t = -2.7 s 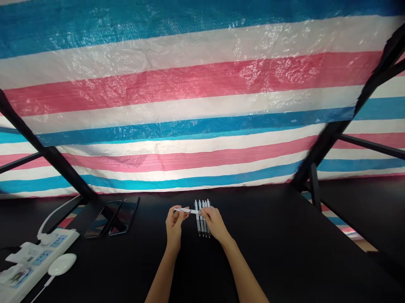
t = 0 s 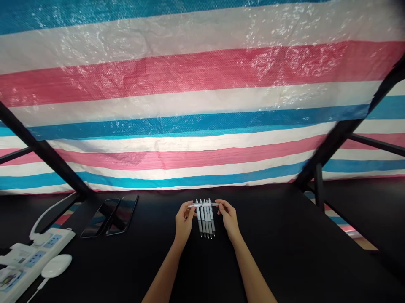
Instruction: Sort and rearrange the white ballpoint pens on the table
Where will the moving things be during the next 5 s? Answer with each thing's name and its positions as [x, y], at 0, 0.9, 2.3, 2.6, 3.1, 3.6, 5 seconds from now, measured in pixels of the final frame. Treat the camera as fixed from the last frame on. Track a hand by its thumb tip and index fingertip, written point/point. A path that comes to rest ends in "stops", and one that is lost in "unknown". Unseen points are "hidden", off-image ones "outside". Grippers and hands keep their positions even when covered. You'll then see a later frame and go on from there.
white ballpoint pen: [202, 205] [192, 207] [197, 208] stops
left hand: [195, 207]/[193, 202] [178, 200]/[179, 214] [183, 202]/[184, 215] [186, 203]/[187, 215] [188, 203]/[188, 215] [185, 202]/[187, 214] [183, 202]/[186, 214]
right hand: [219, 202]/[214, 202] [229, 201]/[225, 202] [217, 205]/[213, 205] [215, 205]/[212, 205] [215, 204]/[213, 204] [213, 206]/[213, 203] [215, 206]/[213, 208]

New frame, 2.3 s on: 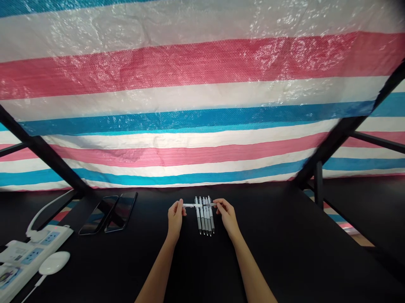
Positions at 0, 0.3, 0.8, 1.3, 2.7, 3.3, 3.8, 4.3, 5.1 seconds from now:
left hand: [182, 199]/[183, 212] [186, 200]/[187, 213] [187, 201]/[188, 213] [184, 199]/[186, 211] [183, 199]/[185, 212] [183, 199]/[185, 211] [183, 199]/[186, 211] [185, 200]/[189, 210] [182, 199]/[177, 191]
right hand: [216, 202]/[213, 202] [215, 202]/[212, 203] [215, 201]/[213, 202] [213, 203]/[213, 200] [215, 203]/[212, 206] [213, 205]/[212, 208] [212, 206]/[211, 207] [214, 204]/[217, 216] [206, 210]/[208, 220]

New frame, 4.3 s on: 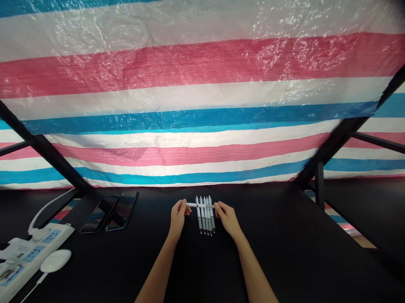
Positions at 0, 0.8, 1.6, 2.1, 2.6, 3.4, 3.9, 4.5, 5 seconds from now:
white ballpoint pen: [200, 205] [192, 209] [190, 214] [188, 218] [188, 220] [184, 219] [179, 213] [179, 207] [179, 207]
left hand: [186, 199]/[189, 210] [183, 198]/[178, 190] [184, 199]/[183, 193] [186, 199]/[185, 191] [187, 200]/[187, 195] [186, 201]/[184, 197] [182, 204]/[179, 194] [202, 214]/[202, 208] [200, 214]/[202, 210]
right hand: [215, 203]/[218, 216] [207, 210]/[209, 219] [218, 200]/[215, 210] stops

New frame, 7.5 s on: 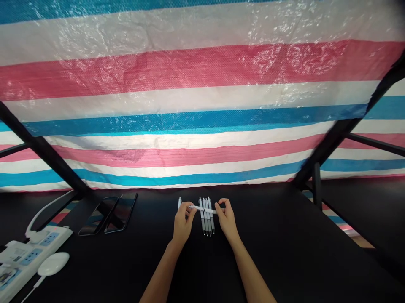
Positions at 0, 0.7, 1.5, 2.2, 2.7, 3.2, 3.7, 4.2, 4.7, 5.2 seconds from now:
white ballpoint pen: [202, 210] [203, 213] [205, 207] [204, 207] [201, 208] [201, 206] [201, 208] [194, 209] [193, 207] [197, 207]
left hand: [194, 208]/[194, 206] [191, 204]/[188, 220] [192, 206]/[192, 216] [194, 208]/[195, 207] [188, 204]/[190, 208] [188, 204]/[190, 205] [188, 204]/[190, 208] [180, 201]/[184, 209] [177, 199]/[183, 205] [181, 201]/[186, 206]
right hand: [216, 203]/[218, 205] [215, 205]/[219, 208] [217, 202]/[217, 195] [218, 203]/[217, 201] [214, 202]/[211, 207] [213, 203]/[210, 200] [211, 204]/[208, 206] [213, 205]/[211, 206] [221, 203]/[218, 204] [218, 203]/[215, 204]

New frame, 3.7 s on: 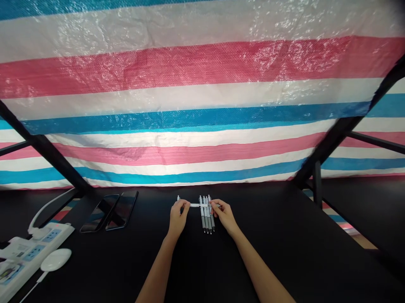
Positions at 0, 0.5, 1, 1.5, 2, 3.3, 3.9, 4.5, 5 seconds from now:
white ballpoint pen: [201, 205] [195, 206] [193, 204] [197, 205] [202, 205] stops
left hand: [189, 202]/[190, 206] [181, 199]/[185, 207] [178, 197]/[183, 203] [181, 199]/[186, 204] [188, 202]/[191, 207] stops
right hand: [211, 202]/[208, 204] [213, 203]/[211, 203] [221, 201]/[218, 202] [218, 201]/[215, 202] [212, 206]/[210, 204] [213, 204]/[211, 202] [213, 202]/[213, 211] [213, 201]/[213, 207] [216, 199]/[213, 207]

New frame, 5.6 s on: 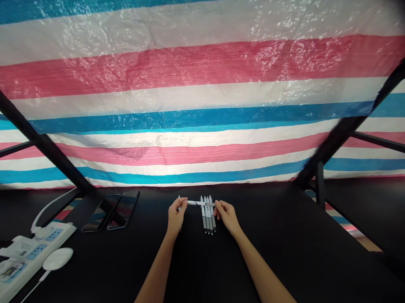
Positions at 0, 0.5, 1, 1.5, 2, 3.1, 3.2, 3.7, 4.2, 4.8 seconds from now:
white ballpoint pen: [201, 204] [200, 202] [200, 203] [200, 204] [200, 204] [199, 205] [197, 205] [194, 209] [188, 213] [191, 214]
left hand: [187, 200]/[188, 199] [186, 200]/[186, 198] [186, 200]/[187, 199] [187, 201]/[188, 199] [187, 200]/[188, 199] [187, 200]/[187, 196] [186, 199]/[185, 194] [195, 202]/[181, 190] stops
right hand: [216, 200]/[216, 213] [213, 204]/[212, 202] [212, 204]/[211, 201] [215, 200]/[214, 214] [212, 203]/[212, 211] [212, 203]/[216, 218] [210, 205]/[214, 220] [202, 217]/[210, 231] [215, 202]/[214, 214] [218, 199]/[216, 211]

